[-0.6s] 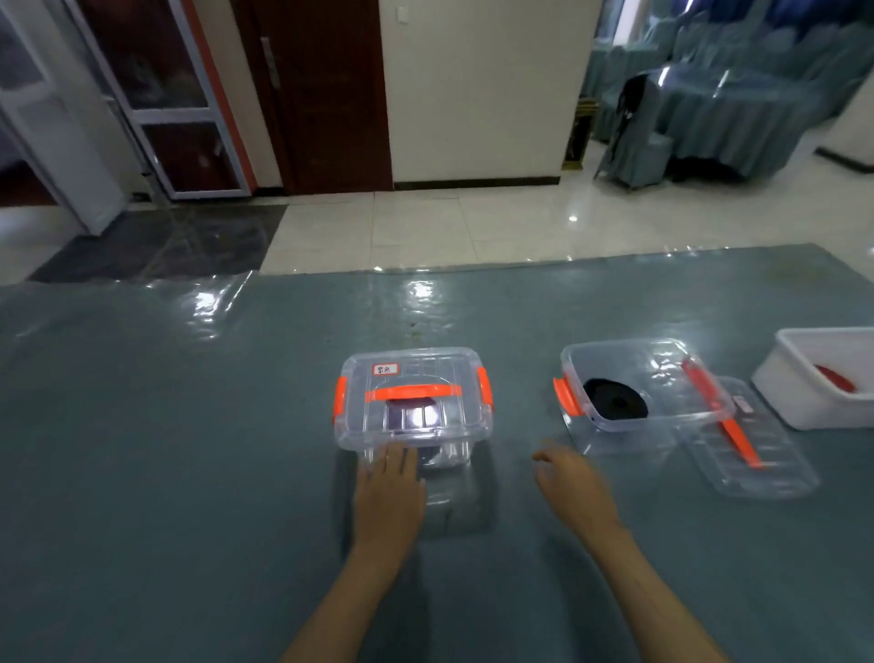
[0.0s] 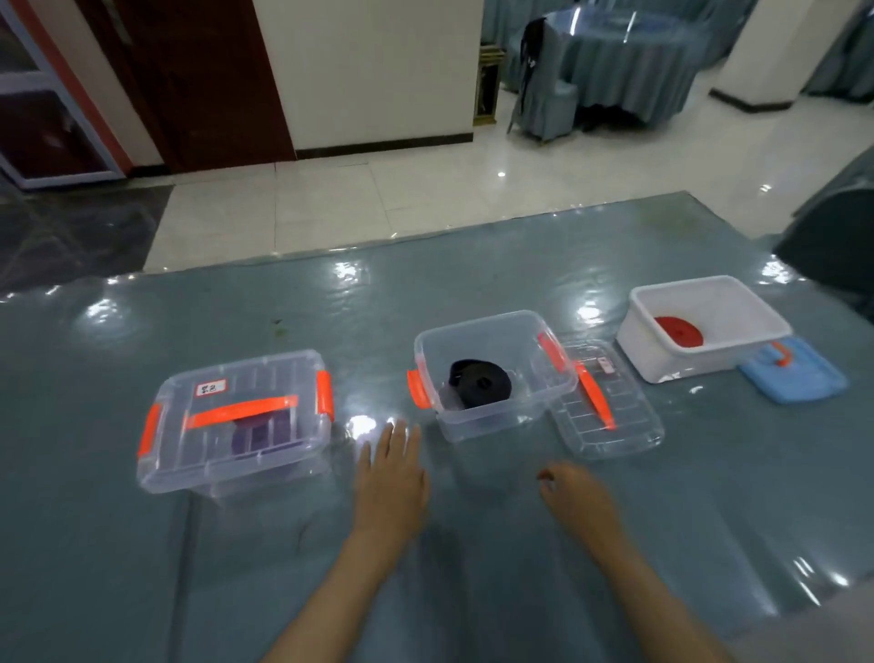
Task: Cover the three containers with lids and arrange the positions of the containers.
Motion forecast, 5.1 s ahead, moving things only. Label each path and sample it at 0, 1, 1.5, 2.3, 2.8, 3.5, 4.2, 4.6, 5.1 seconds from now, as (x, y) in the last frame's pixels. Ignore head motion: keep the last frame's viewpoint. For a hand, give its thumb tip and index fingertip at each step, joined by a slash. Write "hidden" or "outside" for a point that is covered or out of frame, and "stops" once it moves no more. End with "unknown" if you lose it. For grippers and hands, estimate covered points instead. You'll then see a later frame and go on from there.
clear lid with orange handle: (598, 398) (608, 393) (641, 406) (497, 361) stops
blue lid with orange handle: (789, 366) (789, 366) (789, 366) (789, 366) (789, 366) (789, 366) (789, 366) (789, 366) (788, 348)
left hand: (422, 469)/(413, 424) (483, 399)/(446, 351) (489, 397)/(445, 356) (441, 360)/(439, 365) (435, 374)/(415, 374) (475, 431)/(453, 399) (631, 434)/(620, 391) (702, 382)/(684, 341) (702, 394)/(696, 339)
right hand: (548, 482)/(543, 478) (600, 400)/(608, 398) (635, 413)/(643, 409) (515, 365)/(499, 352) (543, 344)/(556, 341) (589, 395)/(574, 376) (723, 424)/(713, 426) (787, 391)/(780, 396) (794, 359)/(792, 361)

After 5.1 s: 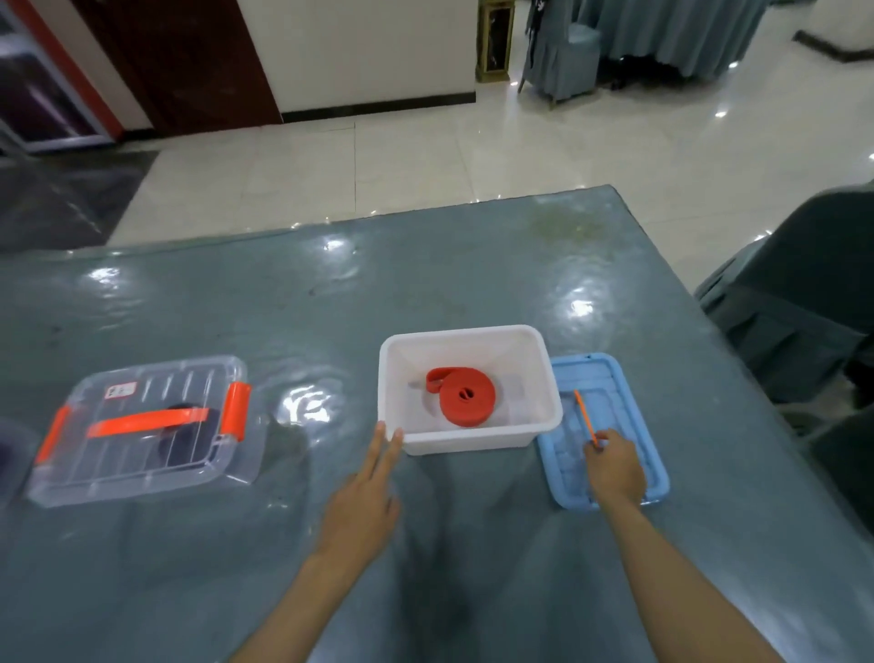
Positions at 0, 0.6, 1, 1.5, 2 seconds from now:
blue lid with orange handle: (598, 429) (624, 360) (485, 366) (465, 384) (465, 382)
left hand: (388, 497)/(391, 425) (393, 493)/(392, 425) (389, 440)/(380, 408) (395, 413)/(399, 388) (389, 420)/(391, 408)
right hand: (595, 447)/(600, 446) (642, 374)/(633, 381) (515, 355)/(509, 353) (535, 381)/(528, 352) (538, 381)/(518, 354)

